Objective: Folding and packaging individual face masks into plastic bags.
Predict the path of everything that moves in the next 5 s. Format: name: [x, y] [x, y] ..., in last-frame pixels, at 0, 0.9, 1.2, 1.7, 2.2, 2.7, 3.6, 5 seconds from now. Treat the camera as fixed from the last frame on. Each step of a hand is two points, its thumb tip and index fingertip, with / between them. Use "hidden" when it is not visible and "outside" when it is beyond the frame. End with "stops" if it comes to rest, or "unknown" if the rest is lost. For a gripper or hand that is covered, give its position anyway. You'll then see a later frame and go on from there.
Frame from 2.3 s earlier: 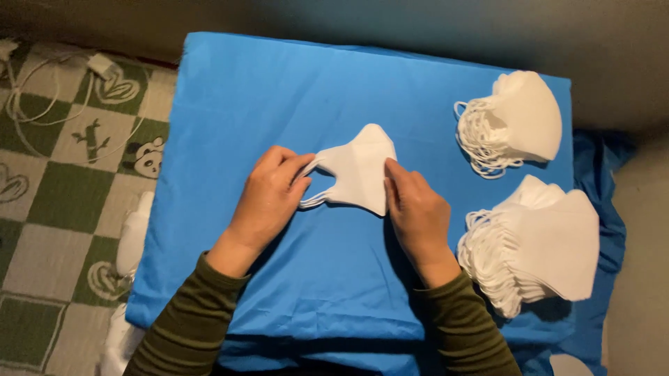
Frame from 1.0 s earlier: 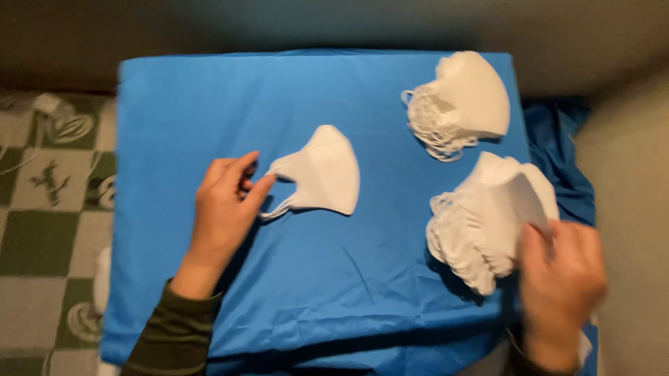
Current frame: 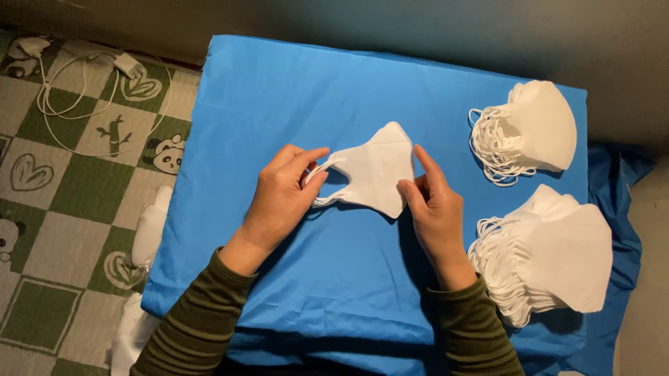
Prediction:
white folded face mask: [567, 256] [567, 256] [567, 256] [569, 257] [572, 257] [555, 262] [379, 170] [386, 171]
left hand: [323, 174]/[329, 150] [330, 175]/[325, 154] [334, 174]/[329, 155] [335, 176]/[328, 154] [336, 177]/[328, 152] [337, 174]/[333, 144] [328, 170]/[335, 148] [336, 172]/[326, 147]
right hand: [403, 181]/[419, 146] [464, 240]/[486, 207] [576, 270]/[624, 253] [570, 270]/[622, 253] [574, 271]/[623, 249] [589, 283]/[598, 275] [415, 166]/[411, 145] [563, 263]/[617, 244]

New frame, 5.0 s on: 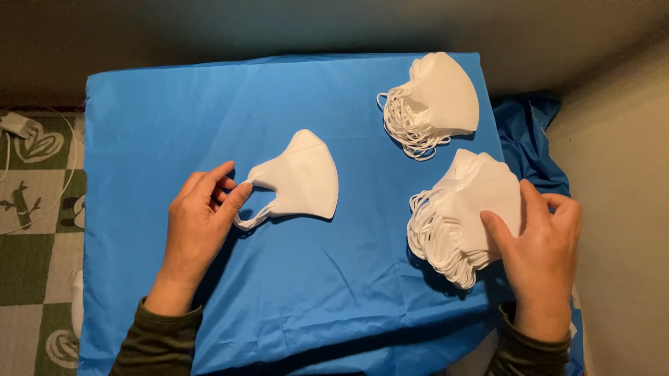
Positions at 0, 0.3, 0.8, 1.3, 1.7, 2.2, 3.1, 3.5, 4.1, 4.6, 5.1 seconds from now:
white folded face mask: [488, 207] [488, 207] [486, 205] [483, 210] [346, 207] [292, 174] [286, 178] [286, 178] [286, 178] [286, 178] hidden
white folded face mask: hidden hidden hidden hidden [476, 207] [476, 207] [476, 207] [476, 207] [490, 209] [380, 242] [286, 183]
left hand: [249, 190]/[234, 167] [250, 190]/[230, 160] [250, 191]/[230, 161] [251, 195]/[226, 161] [258, 247]/[249, 160] [239, 185]/[240, 159] [235, 181]/[224, 158] [235, 175]/[224, 156] [240, 178]/[230, 160] [249, 240]/[250, 163] [230, 198]/[224, 169]
right hand: [487, 216]/[525, 186] [489, 217]/[521, 191] [488, 218]/[520, 194] [499, 224]/[519, 203] [388, 228]/[385, 190] [329, 170]/[330, 140] [394, 203]/[398, 167] [495, 209]/[533, 185] [504, 217]/[530, 214] [427, 257]/[413, 246] [327, 182]/[333, 144]

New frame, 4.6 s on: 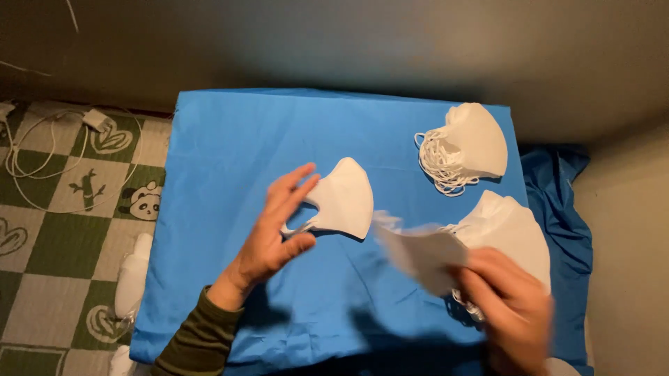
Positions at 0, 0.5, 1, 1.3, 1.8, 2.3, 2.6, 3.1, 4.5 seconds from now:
white folded face mask: [426, 256] [342, 200] [343, 202] [349, 202] [348, 202] [348, 202] [348, 202] [348, 202] hidden
white folded face mask: [516, 240] [516, 240] [516, 240] [516, 240] [516, 240] [516, 240] [526, 258] [426, 257] [348, 199]
left hand: [318, 240]/[321, 180] [294, 207]/[294, 182] [297, 211]/[299, 186] [307, 210]/[300, 184] [305, 208]/[300, 187] [307, 208]/[296, 184] [306, 207]/[293, 179] [329, 270]/[332, 190] [296, 208]/[303, 191]
right hand: [463, 279]/[450, 268] [374, 204]/[383, 172] [368, 203]/[367, 182] [372, 222]/[375, 197] [525, 279]/[567, 256] [520, 277]/[561, 255] [525, 277]/[562, 260] [463, 272]/[461, 245] [369, 208]/[366, 195]

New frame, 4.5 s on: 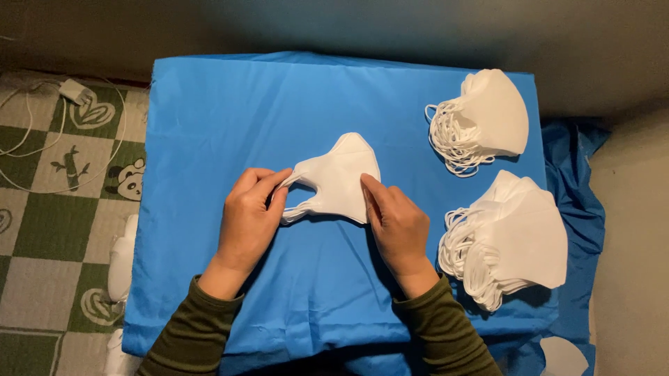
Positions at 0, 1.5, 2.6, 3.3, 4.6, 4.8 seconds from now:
white folded face mask: [525, 238] [517, 264] [343, 183] stops
white folded face mask: hidden [533, 236] [533, 236] [533, 236] [515, 268] [433, 247]
left hand: [286, 191]/[293, 172] [300, 192]/[284, 160] [291, 187]/[292, 166] [295, 194]/[296, 169] [303, 201]/[293, 168] [289, 250]/[316, 183]
right hand: [367, 190]/[364, 175] [553, 286]/[556, 270] [377, 190]/[392, 156] [351, 224]/[379, 170] [554, 298]/[551, 273] [478, 284]/[475, 250]

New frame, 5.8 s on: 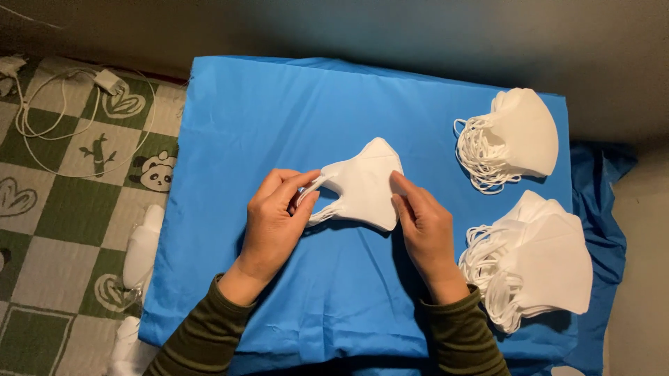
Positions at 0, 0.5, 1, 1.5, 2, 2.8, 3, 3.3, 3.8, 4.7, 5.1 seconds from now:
white folded face mask: [550, 262] [550, 262] [550, 262] [564, 266] [543, 284] [373, 184] stops
white folded face mask: hidden hidden hidden hidden [555, 258] [555, 258] [555, 258] [555, 258] [555, 258] [558, 264] [481, 283]
left hand: [315, 193]/[320, 171] [320, 197]/[320, 168] [319, 193]/[309, 160] [321, 193]/[306, 157] [328, 202]/[315, 161] [315, 190]/[316, 165] [316, 192]/[317, 166] [317, 197]/[322, 169] [320, 196]/[312, 166] [321, 194]/[310, 161] [343, 234]/[336, 171]
right hand: [395, 195]/[393, 170] [398, 200]/[397, 173] [559, 280]/[606, 260] [561, 281]/[602, 271] [575, 310]/[574, 288] [405, 192]/[409, 163] [403, 192]/[395, 165] [401, 190]/[387, 174] [417, 238]/[425, 208] [563, 284]/[601, 276] [519, 322]/[509, 293]

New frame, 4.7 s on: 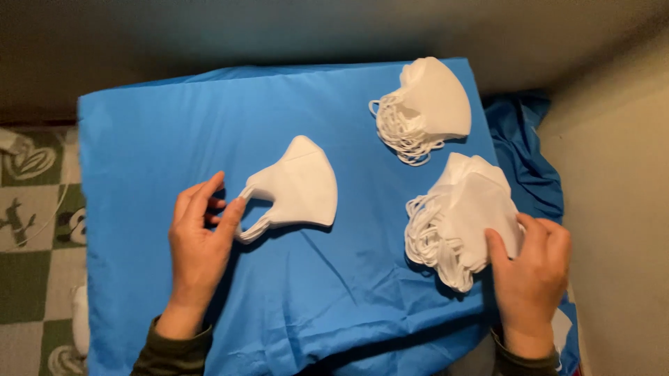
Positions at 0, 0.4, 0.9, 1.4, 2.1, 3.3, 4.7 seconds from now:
white folded face mask: [484, 216] [410, 253] [295, 184] [287, 182] [293, 183] [300, 182] hidden
white folded face mask: hidden [471, 211] [471, 211] [471, 211] [471, 211] [483, 225] [291, 186]
left hand: [242, 206]/[224, 176] [259, 242]/[241, 180] [237, 204]/[221, 171] [240, 200]/[230, 173] [246, 200]/[232, 177] [246, 199]/[222, 171] [243, 204]/[235, 180]
right hand: [492, 234]/[519, 217] [448, 280]/[434, 255] [331, 184]/[341, 148] [319, 184]/[317, 159] [330, 207]/[324, 181] [517, 246]/[520, 233] [324, 186]/[316, 166]

